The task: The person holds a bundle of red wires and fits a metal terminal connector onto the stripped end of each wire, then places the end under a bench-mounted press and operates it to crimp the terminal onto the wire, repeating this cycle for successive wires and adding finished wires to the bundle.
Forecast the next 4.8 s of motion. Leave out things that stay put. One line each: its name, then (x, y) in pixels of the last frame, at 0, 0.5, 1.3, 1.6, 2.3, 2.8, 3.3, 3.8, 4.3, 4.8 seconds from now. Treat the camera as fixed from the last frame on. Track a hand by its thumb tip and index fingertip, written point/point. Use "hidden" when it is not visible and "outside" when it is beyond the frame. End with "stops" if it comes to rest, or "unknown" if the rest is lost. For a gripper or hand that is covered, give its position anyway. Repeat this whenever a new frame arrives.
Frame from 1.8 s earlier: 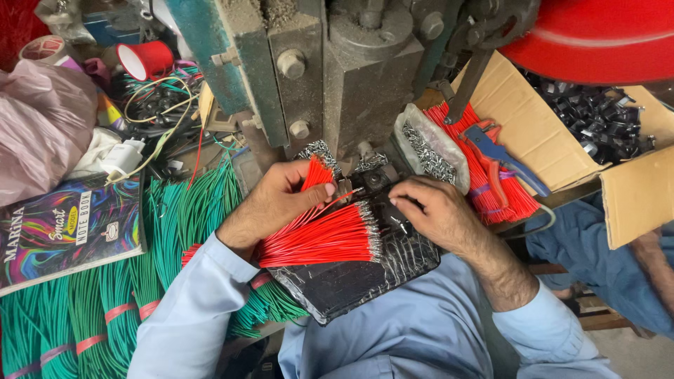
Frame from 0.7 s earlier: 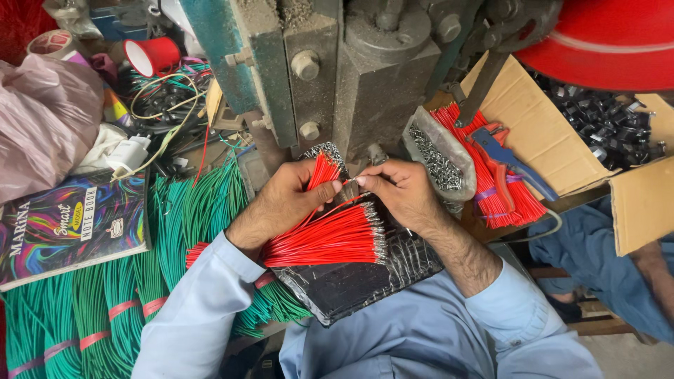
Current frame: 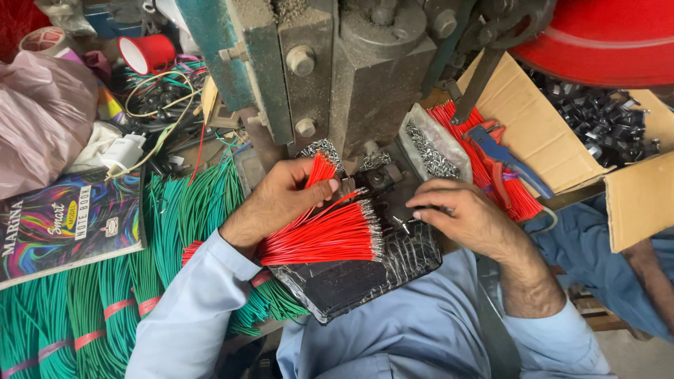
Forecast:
small metal terminal: hidden (391, 180) (353, 178) (351, 179) hidden hidden hidden hidden hidden hidden
small metal terminal: hidden hidden hidden hidden hidden (385, 181) (353, 178) (352, 177) hidden hidden
right hand: (420, 219)/(412, 207) (405, 181)/(393, 174) (360, 180)/(359, 176) (359, 180)/(356, 176) (398, 220)/(398, 213) (394, 180)/(387, 176) (362, 179)/(360, 177) (361, 181)/(358, 178) (405, 227)/(399, 220) (392, 181)/(386, 176)

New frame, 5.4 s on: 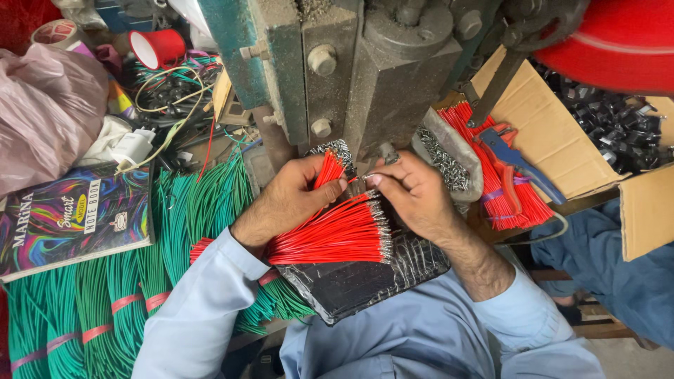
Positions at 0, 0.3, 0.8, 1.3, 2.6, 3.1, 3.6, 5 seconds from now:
small metal terminal: hidden hidden hidden hidden hidden (378, 170) (363, 179) (357, 179)
left hand: (344, 187)/(342, 186) (343, 184)/(340, 186) (339, 187)/(337, 186) (346, 202)/(344, 192) (349, 198)/(350, 197) (345, 188)/(342, 190) stops
right hand: (378, 181)/(376, 170) (370, 180)/(367, 177) (367, 180)/(365, 176) (435, 160)/(428, 150) (411, 214)/(399, 207) (391, 171)/(384, 168) (374, 183)/(369, 178) (368, 184)/(364, 179)

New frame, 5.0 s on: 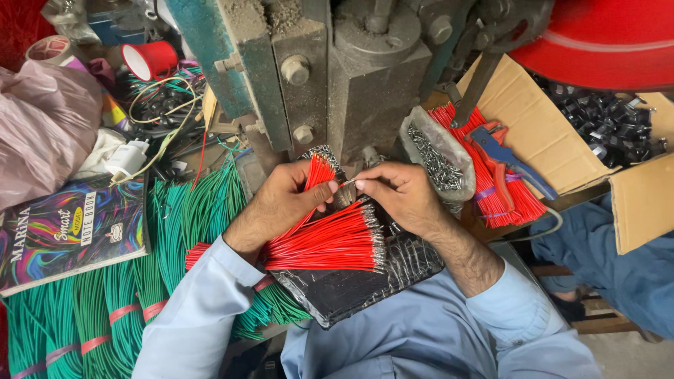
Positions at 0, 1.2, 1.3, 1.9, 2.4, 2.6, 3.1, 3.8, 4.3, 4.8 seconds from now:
small metal terminal: hidden (392, 204) (398, 191) (356, 180) (352, 182) (352, 182) hidden hidden hidden hidden
small metal terminal: hidden hidden hidden hidden hidden hidden (396, 209) (356, 179) (358, 185) hidden
right hand: (363, 186)/(358, 181) (397, 206)/(399, 199) (404, 198)/(407, 195) (370, 180)/(366, 172) (362, 184)/(359, 179) (360, 184)/(357, 181) (400, 211)/(399, 204) (368, 182)/(363, 178) (363, 182)/(359, 177) (401, 221)/(396, 211)

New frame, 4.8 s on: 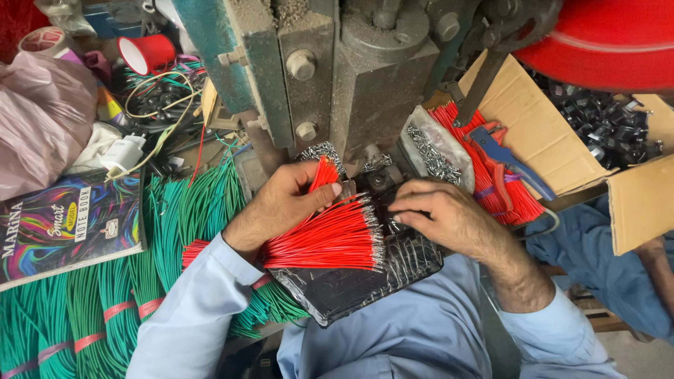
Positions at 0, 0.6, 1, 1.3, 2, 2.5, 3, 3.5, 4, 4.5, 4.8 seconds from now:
small metal terminal: hidden (389, 194) (356, 178) (352, 180) (354, 192) hidden hidden hidden hidden hidden hidden
small metal terminal: hidden hidden hidden hidden hidden (390, 191) (355, 179) (352, 179) (352, 178) hidden hidden
right hand: (400, 220)/(395, 210) (394, 197)/(393, 192) (371, 181)/(366, 175) (364, 180)/(361, 180) (371, 193)/(363, 187) (398, 198)/(393, 190) (370, 177)/(366, 173) (362, 181)/(359, 178) (363, 183)/(359, 180) (406, 217)/(409, 208) (406, 219)/(407, 213)

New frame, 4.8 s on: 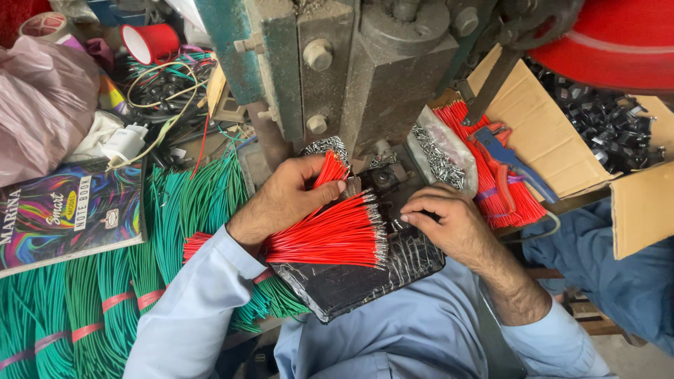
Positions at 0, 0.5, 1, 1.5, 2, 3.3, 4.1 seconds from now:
small metal terminal: (401, 216) (379, 167) (360, 177) stops
right hand: (407, 218)/(408, 212) (394, 174)/(387, 169) (372, 177)/(371, 173) (367, 177)/(365, 174) (366, 178)/(365, 174) (371, 173)/(368, 171) (365, 177)/(365, 173)

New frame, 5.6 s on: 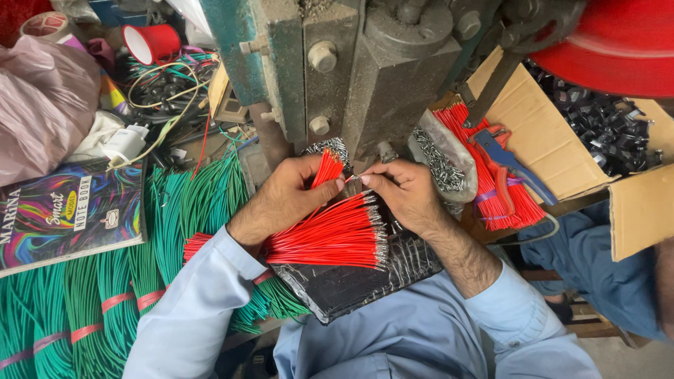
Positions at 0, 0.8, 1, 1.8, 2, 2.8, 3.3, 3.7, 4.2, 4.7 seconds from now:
left hand: (341, 185)/(343, 184) (340, 185)/(339, 187) (339, 184)/(339, 185) (341, 186)/(342, 185) (341, 187)/(342, 185) (341, 186)/(344, 182) (343, 187)/(345, 185) (344, 192)/(349, 186) (340, 199)/(342, 202) (346, 197)/(350, 194)
right hand: (368, 180)/(365, 175) (364, 179)/(363, 175) (364, 180)/(363, 176) (364, 179)/(363, 175) (365, 178)/(363, 175) (366, 178)/(363, 173) (366, 178)/(363, 175) (366, 179)/(363, 176) (370, 170)/(370, 152) (403, 222)/(397, 210)

